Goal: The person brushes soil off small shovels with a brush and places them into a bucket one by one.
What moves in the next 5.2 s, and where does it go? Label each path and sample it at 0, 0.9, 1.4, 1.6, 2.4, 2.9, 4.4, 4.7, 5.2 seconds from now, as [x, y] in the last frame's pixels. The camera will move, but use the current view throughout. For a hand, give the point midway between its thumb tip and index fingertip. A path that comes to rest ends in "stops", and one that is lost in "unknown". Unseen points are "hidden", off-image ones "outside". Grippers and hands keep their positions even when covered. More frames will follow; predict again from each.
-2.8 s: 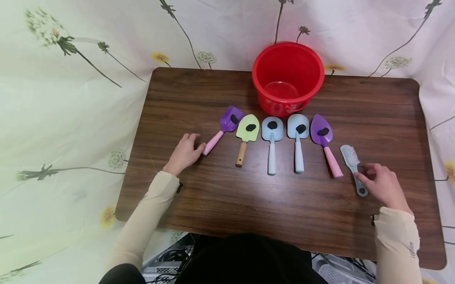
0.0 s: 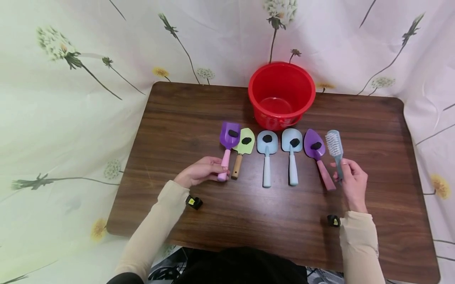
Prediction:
purple square shovel with pink handle: [228, 148] [254, 161] [256, 164] [256, 166] [262, 168] [263, 172] [266, 178] stops
light blue brush: [337, 155] [279, 156] [271, 159] [272, 159] [274, 159] [277, 163] [285, 161] [285, 160] [288, 156]
black soil lump: [233, 133] [257, 144] [262, 146] [262, 148] [268, 151] [270, 154] [278, 152] [278, 151] hidden
left hand: [218, 168] [244, 182] [247, 186] [248, 191] [252, 192] [253, 197] [253, 205] stops
right hand: [330, 160] [276, 160] [269, 164] [269, 164] [270, 165] [273, 168] [281, 166] [281, 165] [284, 161]

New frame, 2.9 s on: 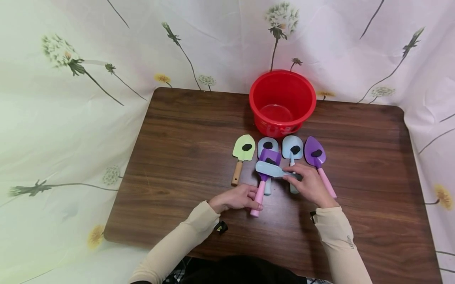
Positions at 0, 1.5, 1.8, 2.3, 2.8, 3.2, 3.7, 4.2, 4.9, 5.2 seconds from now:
light blue brush: [278, 172] [285, 170] [285, 169] [289, 164] [284, 168] [278, 177] [284, 168] [289, 161] [282, 171] [285, 167]
left hand: [253, 204] [253, 212] [253, 212] [253, 213] [256, 209] [257, 210] [257, 212] [257, 213] [256, 211] [256, 210]
right hand: [273, 175] [281, 173] [282, 172] [285, 168] [281, 173] [275, 180] [279, 171] [284, 165] [277, 175] [281, 169]

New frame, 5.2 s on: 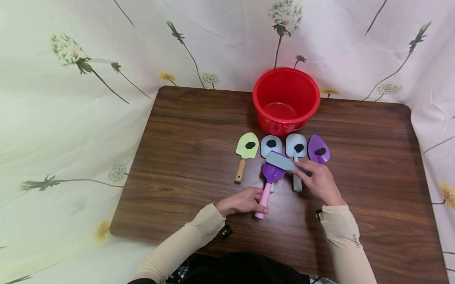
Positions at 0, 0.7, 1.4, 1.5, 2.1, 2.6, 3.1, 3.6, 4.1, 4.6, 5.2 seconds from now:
purple square shovel with pink handle: [269, 181] [268, 180] [270, 182] [270, 182] [271, 181] [267, 177] [267, 170] [268, 174] [270, 179] [272, 177] [274, 181]
light blue brush: [289, 165] [283, 172] [291, 163] [293, 162] [302, 159] [305, 157] [299, 157] [282, 169] [298, 159] [282, 169] [299, 156]
left hand: [259, 207] [259, 205] [259, 207] [259, 207] [260, 205] [256, 197] [258, 189] [259, 193] [259, 197] [260, 190] [260, 192]
right hand: [284, 167] [280, 175] [287, 166] [288, 165] [297, 163] [299, 161] [294, 162] [278, 173] [293, 164] [279, 172] [293, 160]

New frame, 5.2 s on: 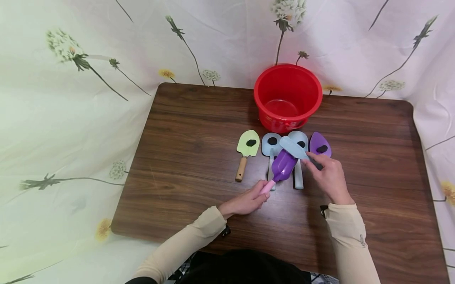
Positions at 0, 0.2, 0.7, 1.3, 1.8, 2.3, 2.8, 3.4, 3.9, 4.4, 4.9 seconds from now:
light blue brush: [301, 154] [292, 161] [290, 161] [285, 170] [296, 162] [288, 171] [300, 157] [280, 172] [296, 156] [285, 171] [297, 159]
right hand: [295, 158] [288, 164] [287, 165] [282, 172] [291, 166] [285, 174] [294, 162] [278, 175] [290, 161] [282, 175] [291, 166]

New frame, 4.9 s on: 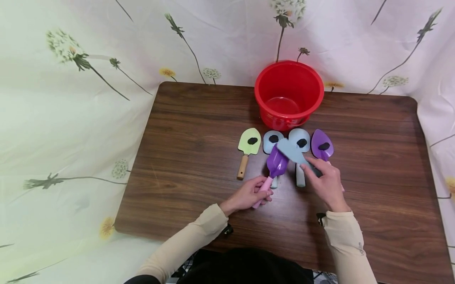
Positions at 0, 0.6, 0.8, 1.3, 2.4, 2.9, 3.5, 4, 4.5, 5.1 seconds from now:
purple square shovel with pink handle: [272, 176] [272, 178] [271, 176] [270, 173] [275, 176] [269, 168] [264, 163] [265, 166] [266, 168] [260, 133]
light blue brush: [298, 157] [301, 157] [306, 156] [293, 168] [306, 153] [294, 163] [293, 162] [294, 160] [304, 156] [323, 157]
left hand: [262, 188] [261, 187] [260, 186] [260, 184] [261, 186] [253, 179] [247, 174] [248, 175] [245, 176] [241, 145]
right hand: [293, 164] [296, 162] [299, 162] [290, 172] [300, 158] [292, 167] [289, 166] [291, 165] [299, 160] [318, 163]

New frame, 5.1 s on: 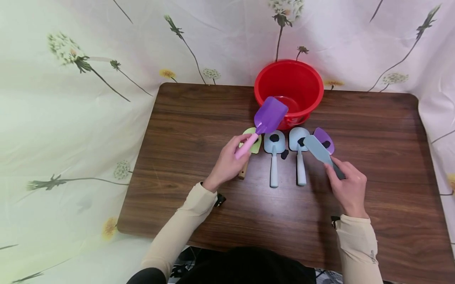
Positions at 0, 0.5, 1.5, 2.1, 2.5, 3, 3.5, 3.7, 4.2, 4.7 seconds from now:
purple square shovel with pink handle: [259, 132] [263, 114] [274, 102] [283, 95] stops
light blue brush: [323, 155] [322, 157] [318, 159] [318, 159] [318, 160] [318, 160] [317, 161] [316, 161] [314, 162] [311, 162]
left hand: [241, 144] [247, 124] [259, 104] [252, 108] [236, 126] [231, 154] [235, 160] [237, 161] stops
right hand: [318, 162] [318, 164] [314, 166] [314, 166] [314, 166] [314, 167] [313, 168] [312, 168] [311, 168] [308, 169]

